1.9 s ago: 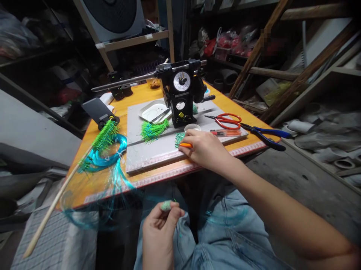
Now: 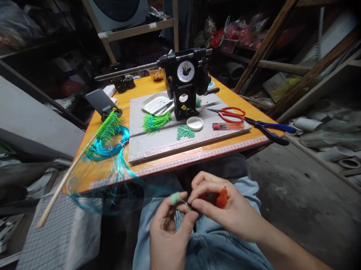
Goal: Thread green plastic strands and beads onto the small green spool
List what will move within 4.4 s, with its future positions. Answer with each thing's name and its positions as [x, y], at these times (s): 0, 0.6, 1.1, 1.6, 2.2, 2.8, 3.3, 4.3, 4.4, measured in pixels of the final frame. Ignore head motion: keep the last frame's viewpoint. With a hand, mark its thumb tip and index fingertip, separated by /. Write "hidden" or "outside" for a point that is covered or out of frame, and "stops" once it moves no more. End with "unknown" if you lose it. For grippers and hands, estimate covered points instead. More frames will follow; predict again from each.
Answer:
orange-handled needle tool: [222, 198] [222, 196] [221, 197] [208, 218] [214, 210] [201, 220] [217, 211] [215, 209] [215, 209]
green plastic strand: [188, 204] [187, 207] [185, 210] [184, 213] [185, 209] [183, 209] [185, 207] [190, 200] [190, 200]
left hand: [193, 208]/[187, 199] [184, 204]/[172, 190] [187, 207]/[173, 194] [187, 213]/[179, 185] [183, 210]/[171, 186] [184, 212]/[176, 184] [178, 212]/[168, 192] [186, 207]/[190, 207] [187, 208]/[192, 206]
right hand: [192, 202]/[191, 209] [194, 209]/[190, 195] [192, 211]/[193, 197] [195, 211]/[191, 216] [194, 205]/[186, 209] [192, 208]/[184, 211] [196, 210]/[189, 204] [199, 205]/[192, 208] [198, 205]/[191, 210]

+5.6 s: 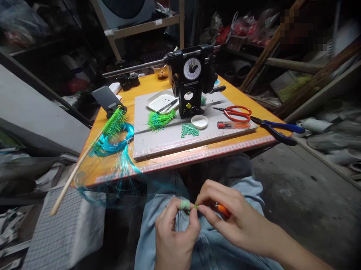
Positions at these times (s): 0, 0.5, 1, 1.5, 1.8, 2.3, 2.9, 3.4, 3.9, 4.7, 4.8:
orange-handled needle tool: [222, 210] [219, 218] [220, 219] [200, 210] [195, 199] [211, 207] [209, 203] [203, 203] [198, 202] [207, 199] [206, 196]
green plastic strand: [195, 206] [189, 202] [190, 202] [187, 199] [189, 197] [192, 203] [193, 199] [190, 198] [183, 191] [186, 189] [186, 189]
left hand: [193, 208]/[195, 212] [185, 197]/[185, 205] [186, 198]/[186, 205] [184, 196]/[182, 200] [191, 198]/[190, 207] [191, 197]/[188, 207] [191, 199]/[193, 205] [189, 194]/[189, 204] [181, 192]/[183, 198] [185, 190]/[183, 196] [184, 191]/[183, 197]
right hand: [203, 209]/[201, 212] [192, 232]/[191, 229] [197, 233]/[199, 240] [201, 216]/[196, 222] [196, 200]/[190, 203] [200, 208]/[194, 207] [206, 204]/[192, 198] [208, 202]/[191, 199] [192, 200]/[184, 203] [198, 195]/[191, 190] [198, 198]/[186, 192]

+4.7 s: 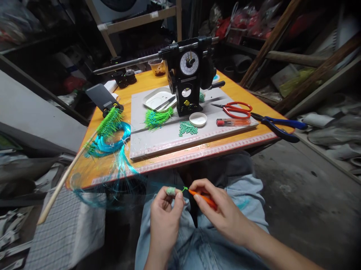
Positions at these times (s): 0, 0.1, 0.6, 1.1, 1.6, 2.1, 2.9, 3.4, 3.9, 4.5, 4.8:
orange-handled needle tool: [205, 200] [205, 197] [282, 122] [234, 196] [223, 200] [288, 117] [278, 119] [220, 214] [227, 198] [236, 122] [234, 166]
blue-handled pliers: [278, 126] [278, 126] [273, 124] [237, 207] [227, 208] [278, 117] stops
red-handled scissors: [235, 110] [235, 110] [235, 110] [235, 110] [235, 110] [235, 110] [257, 116] [225, 230] [233, 215] [234, 105] [234, 105]
translucent red lighter: [233, 122] [233, 122] [233, 122] [233, 122] [233, 122] [233, 122] [233, 122] [233, 122] [233, 122] [227, 122] [221, 163]
green plastic strand: [184, 189] [184, 190] [179, 191] [192, 195] [193, 200] [194, 193] [186, 192] [187, 197] [187, 199] [184, 190] [185, 182]
left hand: [183, 190]/[182, 197] [182, 191]/[181, 198] [175, 194]/[174, 203] [187, 199]/[187, 214] [195, 205]/[203, 211] [193, 194]/[200, 201] [181, 197]/[191, 213] [183, 204]/[197, 216] [183, 204]/[195, 219] [181, 193]/[192, 203] [184, 186]/[193, 196]
right hand: [196, 195]/[190, 191] [196, 198]/[184, 193] [267, 128]/[275, 121] [229, 207]/[224, 199] [216, 206]/[214, 206] [272, 123]/[278, 124] [257, 124]/[253, 99] [206, 231]/[201, 227] [210, 203]/[205, 199] [230, 124]/[226, 120] [221, 171]/[219, 175]

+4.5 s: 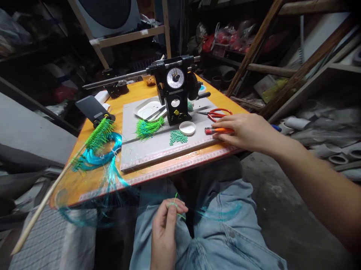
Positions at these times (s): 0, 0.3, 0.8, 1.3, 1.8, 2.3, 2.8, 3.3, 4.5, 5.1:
orange-handled needle tool: [222, 130] [221, 173] [194, 195] [192, 193] [192, 194] [191, 194] [224, 143] [202, 231] [203, 224] [198, 230]
translucent red lighter: [213, 130] [209, 171] [187, 187] [184, 184] [184, 185] [183, 184] [216, 136] [222, 130] stops
green plastic strand: [175, 201] [177, 192] [176, 186] [175, 186] [176, 186] [176, 185] [178, 193] [184, 222] [179, 223] [174, 229]
left hand: [172, 204]/[184, 213] [176, 196]/[185, 207] [176, 189]/[182, 196] [177, 186]/[182, 192] [177, 186]/[182, 192] [176, 186]/[180, 193] [176, 196]/[182, 208] [184, 216]/[188, 230] [177, 224]/[175, 216] [170, 226]/[174, 237]
right hand: [217, 132]/[213, 129] [209, 179]/[208, 183] [184, 177]/[182, 194] [182, 178]/[181, 193] [182, 177]/[181, 193] [182, 176]/[180, 193] [219, 144]/[212, 131] [198, 223]/[183, 217] [190, 221]/[186, 229] [182, 231]/[176, 235]

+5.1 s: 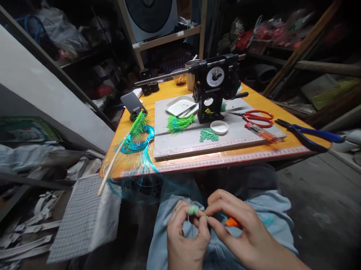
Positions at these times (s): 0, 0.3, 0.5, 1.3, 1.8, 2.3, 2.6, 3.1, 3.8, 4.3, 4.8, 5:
orange-handled needle tool: [232, 223] [217, 222] [202, 224] [123, 177] [221, 177] [248, 211] [229, 209] [249, 206] [221, 211] [182, 125] [181, 133] [193, 165]
green plastic strand: [204, 217] [196, 218] [183, 218] [110, 175] hidden hidden hidden hidden hidden hidden hidden hidden
left hand: [199, 214]/[204, 224] [193, 217]/[194, 222] [180, 217]/[179, 222] [87, 243]/[92, 241] [179, 211]/[180, 209] [184, 190]/[182, 196] [185, 189]/[181, 196] [178, 201]/[174, 210] [215, 216]/[213, 216] [190, 197]/[187, 204] [177, 189]/[176, 200] [174, 187]/[175, 196]
right hand: [213, 220]/[207, 221] [210, 221]/[202, 221] [198, 225]/[188, 224] [117, 174]/[116, 173] [202, 169]/[195, 168] [226, 202]/[219, 199] [215, 199]/[207, 199] [230, 204]/[232, 215] [222, 215]/[222, 221] [183, 129]/[184, 128] [182, 130]/[182, 131] [190, 152]/[186, 153]

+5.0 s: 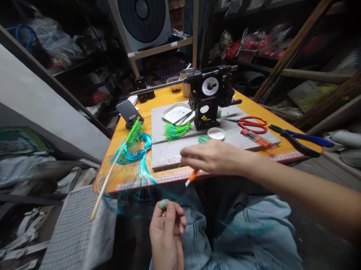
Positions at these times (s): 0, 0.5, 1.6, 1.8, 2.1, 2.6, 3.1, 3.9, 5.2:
orange-handled needle tool: [193, 175] [243, 238] [281, 231] [281, 233] [267, 214] [254, 212] [253, 213] [254, 215] [254, 215]
green plastic strand: hidden [208, 196] [229, 214] [242, 232] [253, 201] [247, 211] [245, 211] [246, 213] [243, 215]
left hand: [175, 202]/[176, 211] [208, 211]/[203, 218] [235, 231]/[227, 218] [240, 226]/[232, 237] [237, 220]/[228, 230] [233, 217]/[228, 228] [229, 216]/[227, 228] [230, 217]/[227, 229] [228, 218]/[225, 225]
right hand: [189, 162]/[186, 163] [225, 215]/[212, 211] [240, 229]/[237, 229] [241, 231]/[239, 233] [239, 210]/[233, 207] [234, 212]/[230, 210] [231, 211]/[227, 212] [229, 212]/[228, 212] [231, 213]/[230, 210]

